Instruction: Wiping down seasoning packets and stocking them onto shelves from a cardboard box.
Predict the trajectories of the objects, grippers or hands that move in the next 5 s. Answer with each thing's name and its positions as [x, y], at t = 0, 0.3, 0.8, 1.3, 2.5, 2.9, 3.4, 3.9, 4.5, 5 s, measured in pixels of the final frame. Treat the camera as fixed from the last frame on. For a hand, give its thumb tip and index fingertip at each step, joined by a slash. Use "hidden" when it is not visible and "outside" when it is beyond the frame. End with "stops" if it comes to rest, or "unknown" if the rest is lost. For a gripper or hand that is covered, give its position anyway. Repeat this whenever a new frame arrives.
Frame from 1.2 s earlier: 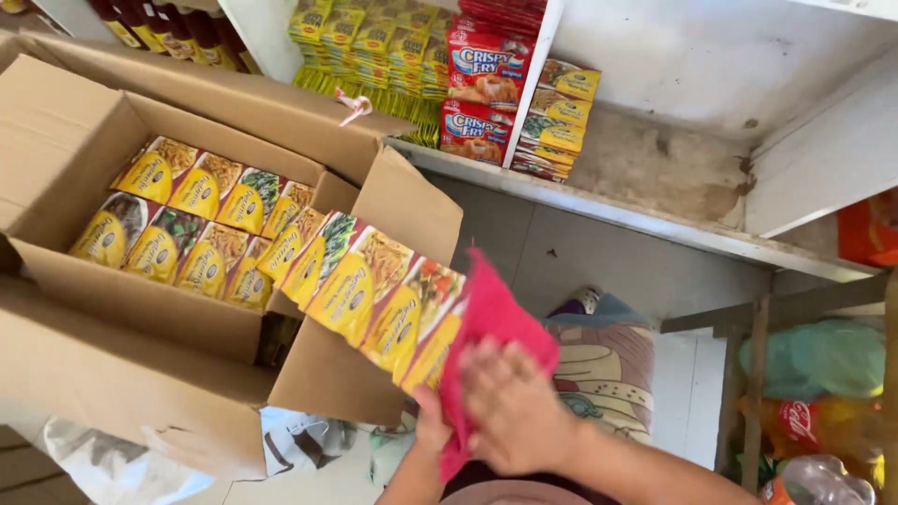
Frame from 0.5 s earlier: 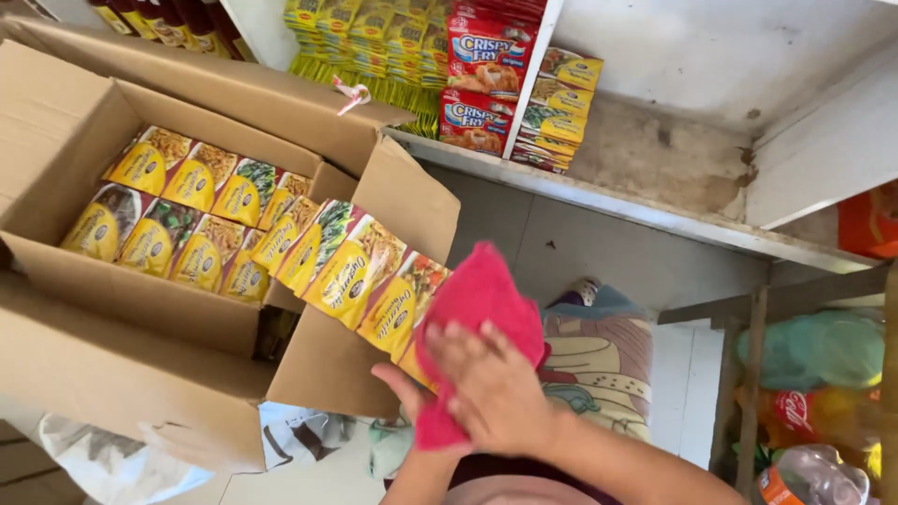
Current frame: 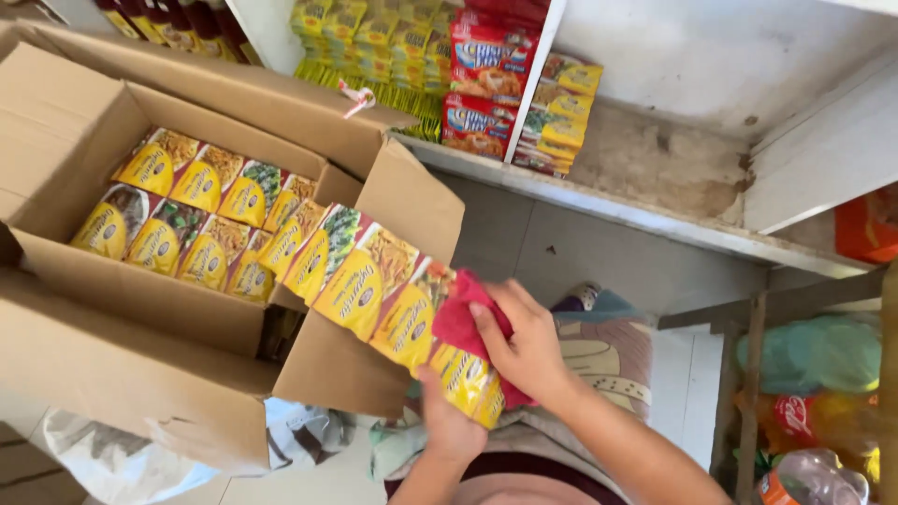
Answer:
pink cleaning cloth: [474, 325] [469, 315] [472, 323] [490, 334] [420, 280] [422, 309] [450, 285] [452, 321] [452, 325] [455, 315]
strip of yellow oyster sauce packets: [382, 297] [370, 288] [378, 291] [371, 296] [380, 318] [360, 310] [376, 310] [370, 297] [370, 300] [376, 321]
left hand: [403, 363]/[450, 315] [346, 352]/[402, 281] [348, 350]/[404, 291] [381, 305]/[423, 263] [410, 331]/[444, 300] [400, 333]/[424, 298] [385, 322]/[415, 291] [373, 340]/[408, 309] [371, 331]/[406, 300] [372, 335]/[412, 291]
right hand: [479, 304]/[479, 283] [461, 340]/[454, 319] [450, 362]/[432, 330] [457, 368]/[461, 348] [377, 287]/[358, 247] [380, 323]/[363, 273] [431, 348]/[411, 322] [433, 372]/[412, 349] [437, 377]/[408, 346] [448, 309]/[440, 280]

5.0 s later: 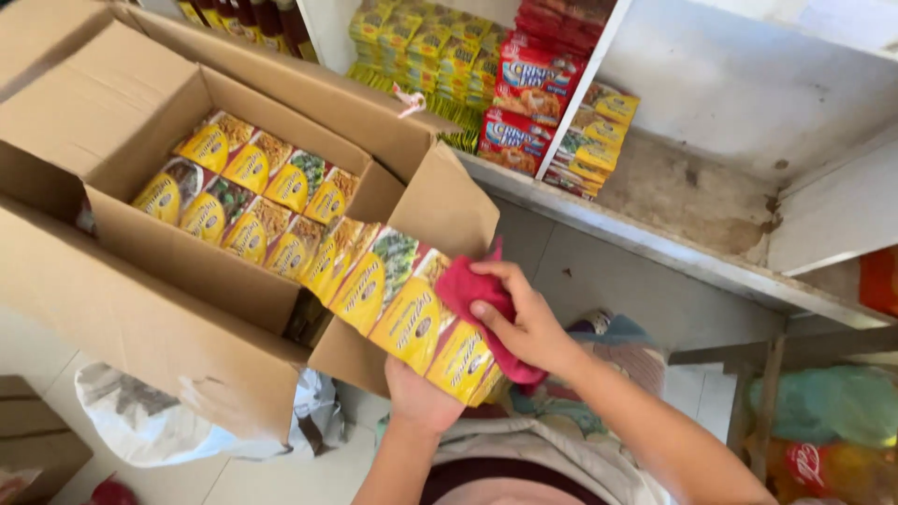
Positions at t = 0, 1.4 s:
pink cleaning cloth: [484, 309] [453, 290]
strip of yellow oyster sauce packets: [407, 306] [381, 277]
left hand: [402, 318]/[444, 281] [389, 324]/[403, 289]
right hand: [478, 303]/[473, 274] [368, 307]/[342, 263]

